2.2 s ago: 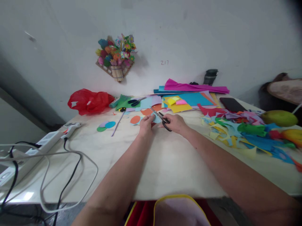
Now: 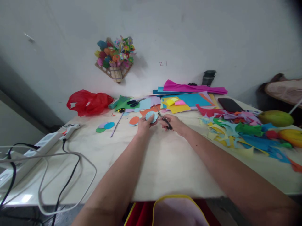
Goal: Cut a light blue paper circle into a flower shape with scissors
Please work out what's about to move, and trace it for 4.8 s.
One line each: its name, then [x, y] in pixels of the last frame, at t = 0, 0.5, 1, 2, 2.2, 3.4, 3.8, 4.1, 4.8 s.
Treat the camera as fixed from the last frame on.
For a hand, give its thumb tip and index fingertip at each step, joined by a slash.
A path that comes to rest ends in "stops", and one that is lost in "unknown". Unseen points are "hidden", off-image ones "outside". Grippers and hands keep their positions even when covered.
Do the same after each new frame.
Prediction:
right hand: [158, 123]/[160, 121] [158, 124]/[159, 124] [157, 125]/[159, 124] [157, 125]/[158, 124] [156, 125]/[158, 124] [162, 124]/[163, 125] [161, 125]/[163, 126] [159, 123]/[162, 125] [158, 123]/[160, 122]

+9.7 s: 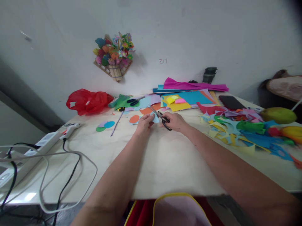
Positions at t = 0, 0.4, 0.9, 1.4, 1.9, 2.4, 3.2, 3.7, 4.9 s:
black-handled scissors: [161, 117] [161, 117] [161, 117] [162, 119] [164, 119] [167, 119] [166, 120] [166, 119] [168, 116]

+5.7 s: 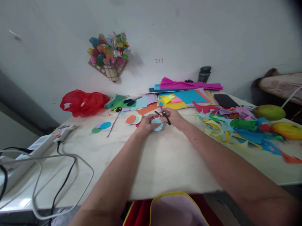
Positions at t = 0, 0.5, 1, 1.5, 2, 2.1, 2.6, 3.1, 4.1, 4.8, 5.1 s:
light blue paper circle: [157, 124] [153, 118] [154, 118] [151, 116] [147, 114] stops
left hand: [161, 125]/[159, 117] [156, 118]/[156, 119] [158, 119]/[157, 121] [154, 116]/[154, 116] [150, 115]/[150, 113] stops
right hand: [161, 119]/[161, 113] [159, 119]/[160, 113] [160, 118]/[160, 112] [158, 119]/[160, 116] [157, 122]/[161, 123] stops

